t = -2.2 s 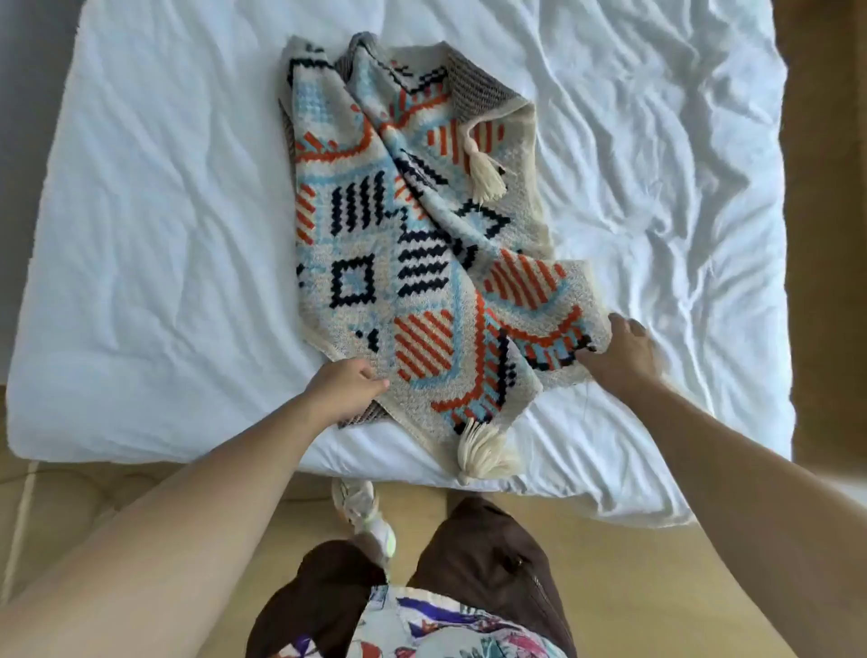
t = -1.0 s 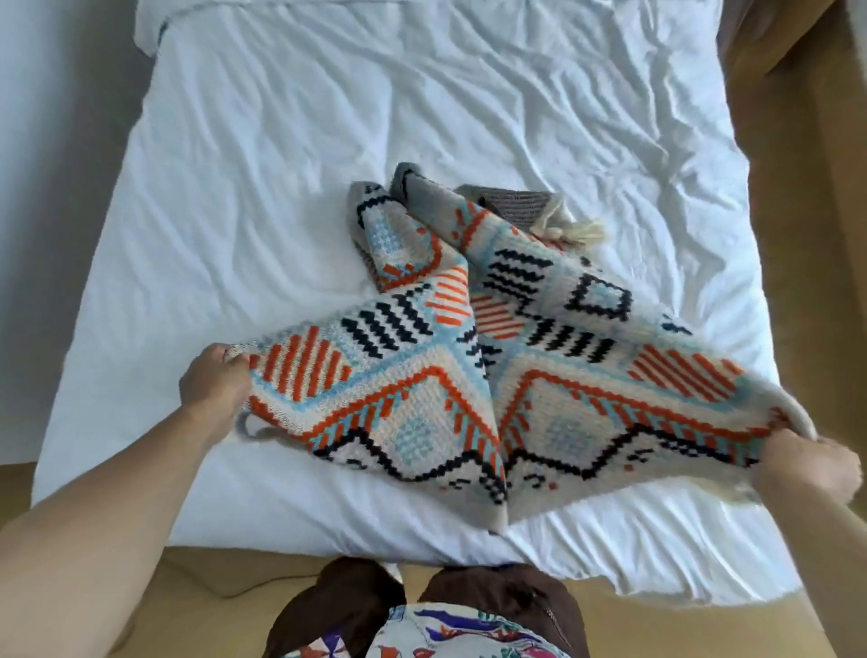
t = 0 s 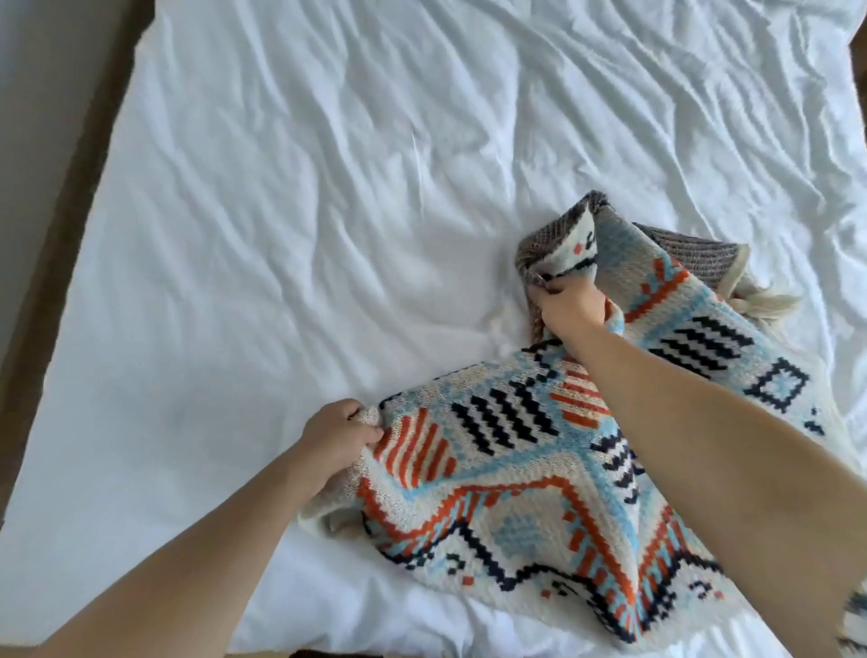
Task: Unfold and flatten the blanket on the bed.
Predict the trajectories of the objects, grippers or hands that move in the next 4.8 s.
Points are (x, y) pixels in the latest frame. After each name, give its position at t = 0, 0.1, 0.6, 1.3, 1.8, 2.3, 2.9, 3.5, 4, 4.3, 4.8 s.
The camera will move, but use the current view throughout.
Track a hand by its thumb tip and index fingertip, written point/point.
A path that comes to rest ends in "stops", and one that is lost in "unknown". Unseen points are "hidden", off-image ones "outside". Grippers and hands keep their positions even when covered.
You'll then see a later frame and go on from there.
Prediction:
patterned knitted blanket with tassels: (583, 427) (589, 425) (528, 433) (394, 340) (374, 364) (392, 334) (281, 314) (256, 289) (335, 319) (287, 306) (398, 316)
left hand: (382, 433)/(370, 417) (367, 439)/(365, 419) (204, 462)/(226, 421) (86, 546)/(64, 549) outside (129, 366)/(103, 317) (75, 221)/(97, 248) (27, 160)/outside (177, 271)/(139, 238) (188, 275)/(147, 235) (207, 289)/(173, 236)
right hand: (535, 285)/(539, 298) (536, 280)/(539, 293) (382, 183)/(404, 189) (322, 434)/(336, 422) (322, 461)/(340, 448) (207, 301)/(229, 283) (99, 179)/(134, 189) (87, 62)/(94, 11) (198, 242)/(198, 212) (130, 183)/(129, 151) (282, 289)/(294, 250)

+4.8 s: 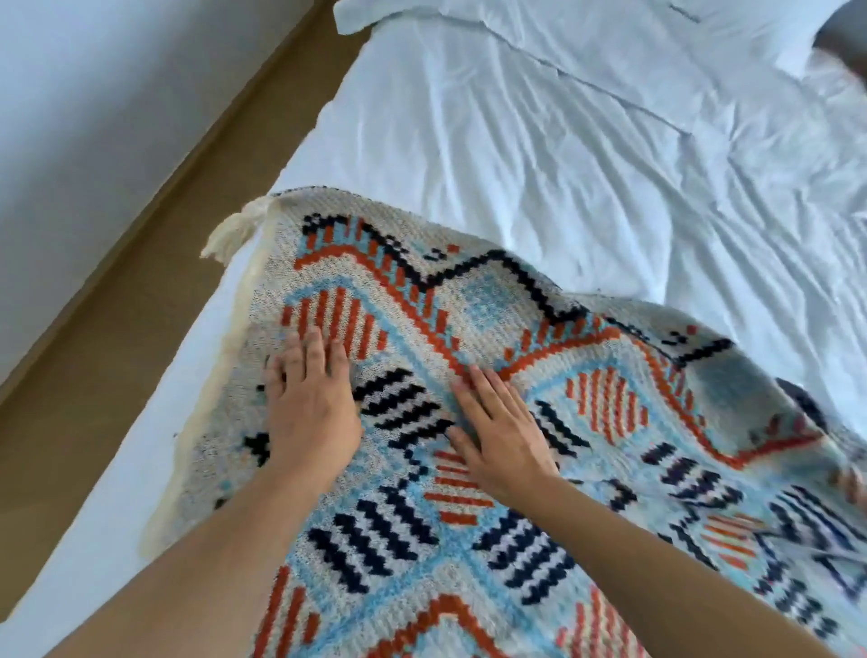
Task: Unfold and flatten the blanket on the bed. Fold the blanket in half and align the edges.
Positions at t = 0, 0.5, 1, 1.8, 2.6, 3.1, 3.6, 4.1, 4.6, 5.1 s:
patterned knitted blanket with tassels: (596, 495) (631, 522) (665, 521) (806, 563) (823, 654) (677, 581) (624, 611) (587, 550) (490, 474) (514, 512)
left hand: (349, 394)/(333, 328) (649, 477)/(629, 425) (784, 525)/(750, 473) (799, 600)/(767, 538) outside outside outside (110, 640)/(111, 641) (219, 538)/(224, 525) (221, 538)/(211, 554)
right hand: (450, 422)/(456, 371) (828, 501)/(837, 475) (862, 472)/(854, 426) outside outside outside outside (252, 526)/(273, 492) (235, 265)/(307, 236) (323, 222)/(315, 222)

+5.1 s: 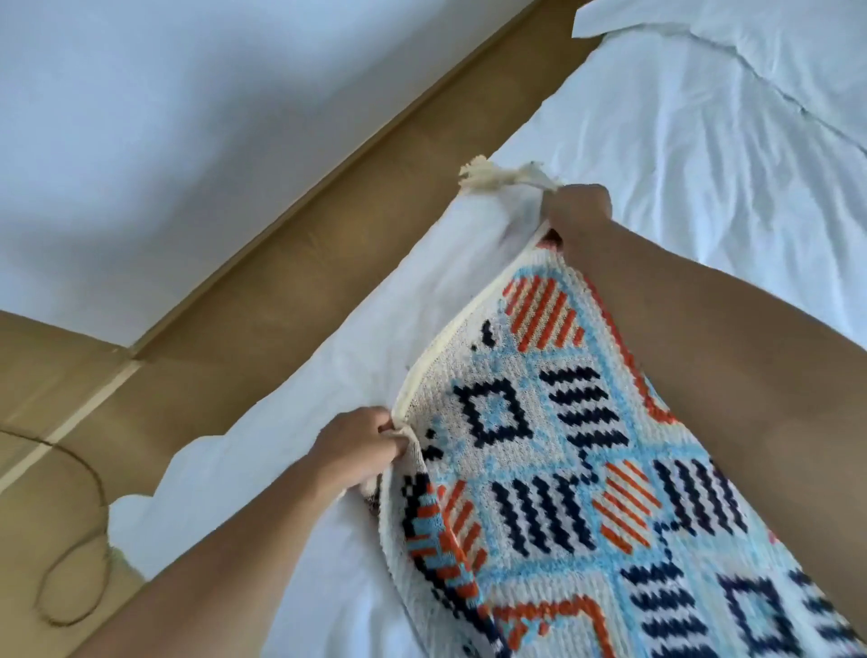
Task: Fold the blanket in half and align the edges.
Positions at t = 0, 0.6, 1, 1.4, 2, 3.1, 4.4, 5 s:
patterned knitted blanket with tassels: (637, 522) outside outside outside outside outside outside outside
left hand: (400, 437)/(392, 445) outside outside outside outside outside outside outside
right hand: (545, 207)/(539, 205) outside outside outside outside outside outside outside

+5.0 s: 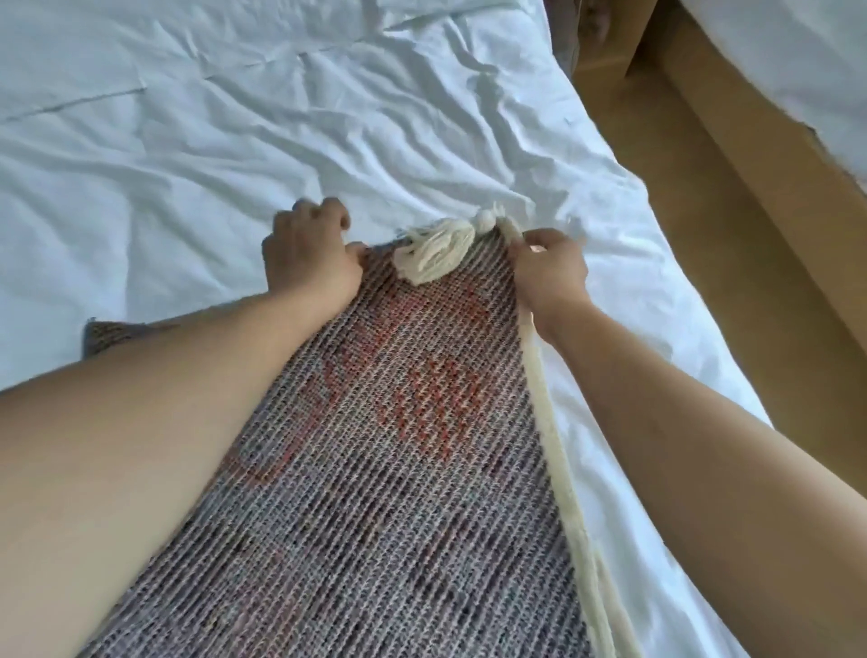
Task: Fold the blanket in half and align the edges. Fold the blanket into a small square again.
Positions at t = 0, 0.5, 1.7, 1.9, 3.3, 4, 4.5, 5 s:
patterned knitted blanket with tassels: (366, 475) (334, 538) (328, 649) outside outside hidden hidden hidden
left hand: (363, 243)/(341, 224) (347, 500)/(322, 447) outside outside outside unknown
right hand: (508, 223)/(513, 236) (472, 365)/(481, 335) outside outside outside unknown

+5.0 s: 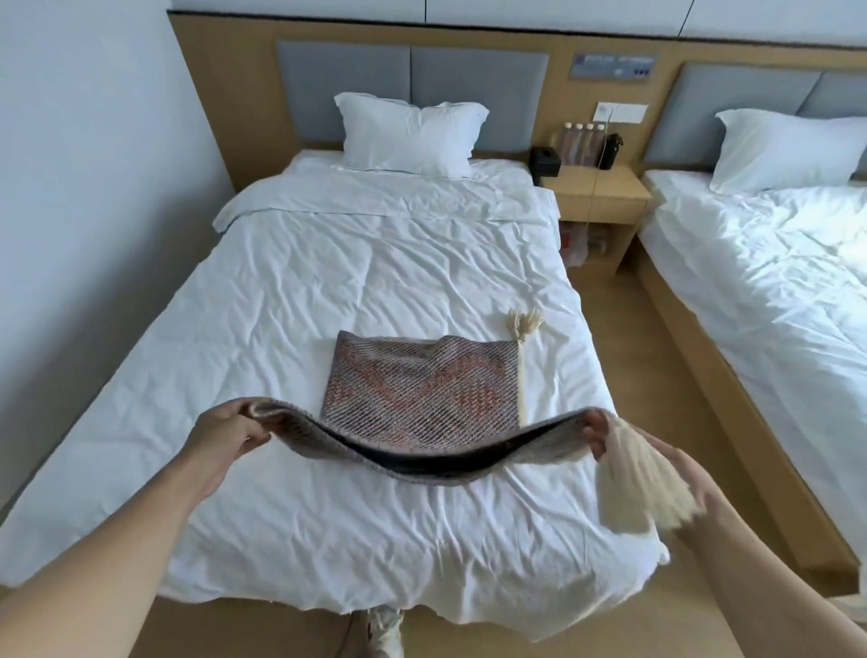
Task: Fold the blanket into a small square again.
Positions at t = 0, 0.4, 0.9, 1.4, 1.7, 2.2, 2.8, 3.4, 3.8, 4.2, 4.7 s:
patterned knitted blanket with tassels: (427, 421) (419, 375) (421, 352) (426, 375) (424, 370) (420, 388) (417, 386) (419, 392) (421, 379) stops
left hand: (261, 442)/(274, 413) (317, 338)/(315, 336) (352, 294)/(347, 301) (346, 391)/(335, 393) (337, 383)/(335, 391) (333, 417)/(327, 422) (353, 353)/(349, 354) (353, 348)/(349, 352) (353, 336)/(351, 337) (355, 356)/(348, 369) (328, 423)/(322, 432)
right hand: (614, 438)/(595, 420) (573, 359)/(570, 352) (530, 295)/(532, 301) (510, 415)/(529, 425) (511, 406)/(516, 416) (507, 417)/(513, 428) (501, 360)/(510, 368) (491, 343)/(503, 344) (505, 337)/(509, 339) (503, 366)/(509, 383) (511, 413)/(515, 432)

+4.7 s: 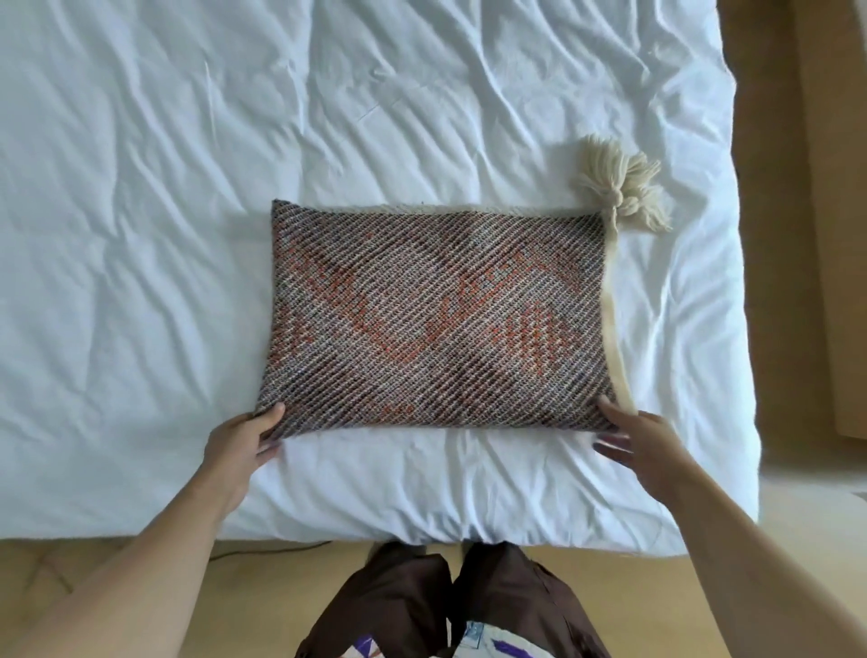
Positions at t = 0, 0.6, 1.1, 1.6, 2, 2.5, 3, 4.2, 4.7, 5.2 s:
patterned knitted blanket with tassels: (444, 323) (448, 334) (459, 328) (533, 330) (516, 335) (512, 334) (525, 347) (470, 352) stops
left hand: (284, 407)/(279, 409) (297, 411)/(288, 405) (396, 437)/(389, 401) (615, 452)/(616, 424) (604, 428)/(616, 415) (545, 248)/(531, 206) (511, 272)/(508, 272) (472, 367)/(447, 313) (462, 356)/(438, 308) (444, 314)/(419, 271)
right hand: (595, 394)/(591, 410) (489, 388)/(520, 359) (330, 253)/(348, 244) (586, 252)/(601, 246) (605, 293)/(633, 281) (580, 421)/(557, 438) (646, 380)/(628, 378) (491, 353)/(513, 308) (486, 345)/(505, 302) (495, 311)/(519, 273)

